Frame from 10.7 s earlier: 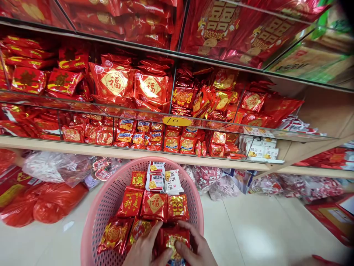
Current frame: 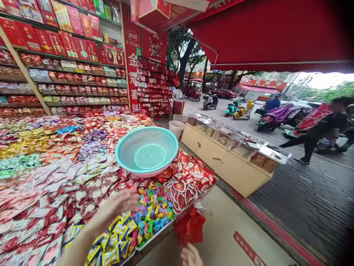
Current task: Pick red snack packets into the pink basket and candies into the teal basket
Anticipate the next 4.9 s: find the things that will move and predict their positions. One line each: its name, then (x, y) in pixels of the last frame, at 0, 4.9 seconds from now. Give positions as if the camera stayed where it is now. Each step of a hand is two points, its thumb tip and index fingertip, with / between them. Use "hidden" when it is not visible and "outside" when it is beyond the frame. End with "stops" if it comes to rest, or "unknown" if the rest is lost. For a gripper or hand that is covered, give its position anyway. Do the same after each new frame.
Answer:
teal plastic basket: (147, 150) (87, 150)
left hand: (131, 193)/(135, 191) (69, 179)/(63, 175)
right hand: (188, 243)/(189, 240) (152, 167)/(155, 170)

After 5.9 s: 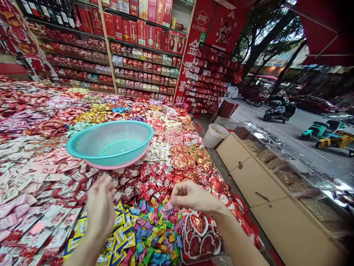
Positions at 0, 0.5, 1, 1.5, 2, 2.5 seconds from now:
small pink wrapped candy: (169, 205) (165, 207) (163, 211) (164, 212) (159, 213) (156, 211)
right hand: (169, 203)/(174, 205) (167, 203)/(171, 206) (166, 207)/(169, 209) (165, 205)/(169, 209) (168, 197)/(171, 208) (161, 217)/(164, 220)

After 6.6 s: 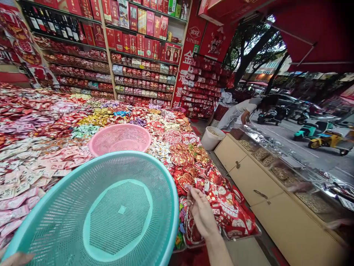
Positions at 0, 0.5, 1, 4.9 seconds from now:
teal plastic basket: hidden hidden (132, 228) (84, 230)
small pink wrapped candy: (189, 194) (169, 165) (155, 178) (100, 199)
right hand: (191, 188)/(189, 188) (173, 164)/(174, 167) (158, 176)/(159, 177) (176, 213)/(176, 211)

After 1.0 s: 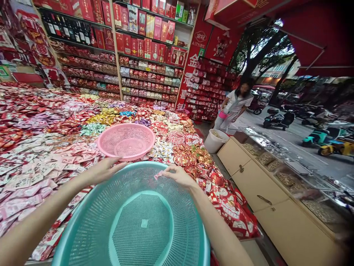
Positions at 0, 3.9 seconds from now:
teal plastic basket: (136, 220) (92, 220)
small pink wrapped candy: (159, 175) (106, 192)
left hand: (127, 166)/(126, 164) (74, 187)/(71, 185)
right hand: (161, 173)/(162, 174) (178, 211)/(177, 209)

